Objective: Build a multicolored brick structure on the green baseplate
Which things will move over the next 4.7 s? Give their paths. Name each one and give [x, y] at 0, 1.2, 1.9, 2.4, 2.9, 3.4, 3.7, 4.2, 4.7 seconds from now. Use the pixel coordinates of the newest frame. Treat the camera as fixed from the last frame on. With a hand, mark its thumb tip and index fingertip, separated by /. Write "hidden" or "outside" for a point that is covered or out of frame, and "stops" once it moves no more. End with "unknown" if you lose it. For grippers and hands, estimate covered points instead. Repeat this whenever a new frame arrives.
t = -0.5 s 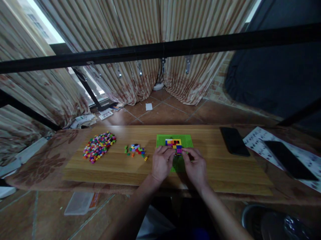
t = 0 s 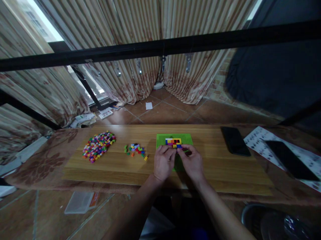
left hand: [175, 152]/[178, 154] [142, 165]/[144, 159] [143, 159]/[144, 155] [141, 161]/[142, 157] [137, 160]/[139, 157] [139, 154]/[142, 149] [132, 158]/[136, 155] [132, 148]/[136, 147] [139, 145]/[143, 143]
right hand: [179, 148]/[180, 147] [196, 160]/[197, 156] [194, 162]/[194, 160] stops

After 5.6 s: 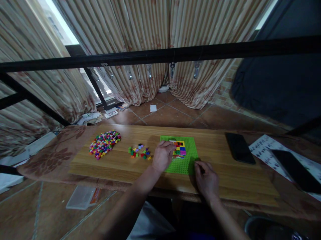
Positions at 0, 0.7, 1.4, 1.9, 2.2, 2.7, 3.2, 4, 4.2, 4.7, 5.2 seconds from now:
left hand: [174, 148]/[178, 151] [173, 148]/[176, 147] [175, 148]/[176, 149] [174, 151]/[177, 149] [170, 153]/[175, 146] [153, 163]/[156, 158] [153, 163]/[155, 161] [141, 163]/[144, 160] [142, 163]/[144, 161] [132, 156]/[132, 153] [132, 155]/[135, 152]

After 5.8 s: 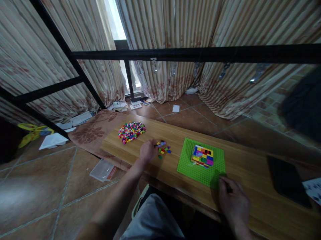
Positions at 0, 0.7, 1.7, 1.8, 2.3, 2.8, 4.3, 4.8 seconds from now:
left hand: [155, 147]/[157, 145] [155, 147]/[159, 145] [166, 159]/[170, 156] [164, 159]/[167, 156] [159, 146]/[162, 146] [175, 154]/[178, 153] [163, 144]/[161, 144] [185, 156]/[187, 155]

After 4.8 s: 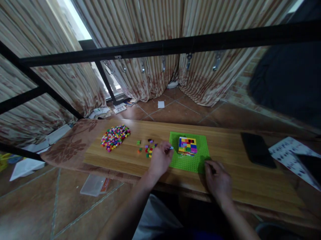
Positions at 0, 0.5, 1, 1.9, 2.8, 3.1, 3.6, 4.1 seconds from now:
small light blue brick: [172, 148] [183, 145] stops
left hand: [171, 151]/[173, 149] [183, 146]/[186, 146] [185, 145]/[188, 147] [172, 158]/[176, 151] [147, 157]/[149, 154] [148, 154]/[151, 148] [148, 152]/[150, 148] [148, 154]/[151, 152]

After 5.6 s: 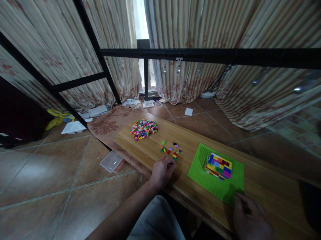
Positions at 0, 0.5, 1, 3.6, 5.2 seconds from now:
left hand: [174, 166]/[176, 165] [162, 157]/[163, 154] [166, 156]/[168, 151] [147, 138]/[149, 134] [159, 147]/[161, 143]

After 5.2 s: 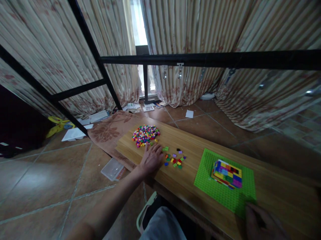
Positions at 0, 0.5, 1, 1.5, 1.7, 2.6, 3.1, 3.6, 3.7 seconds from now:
small bunch of loose multicolored bricks: [175, 159] [175, 159] [176, 158] [180, 159] [179, 159] [183, 159] [180, 159] stops
left hand: [163, 154]/[164, 149] [162, 148]/[164, 144] [166, 155]/[168, 145] [183, 157]/[182, 147] [174, 154]/[173, 143] [185, 160]/[185, 152] [181, 153]/[182, 152] [154, 139]/[154, 135] [158, 143]/[158, 138]
right hand: [249, 213]/[245, 205] [249, 210]/[248, 206] [249, 210]/[247, 205] [249, 210]/[248, 206] [249, 210]/[247, 206] [250, 209]/[248, 205] stops

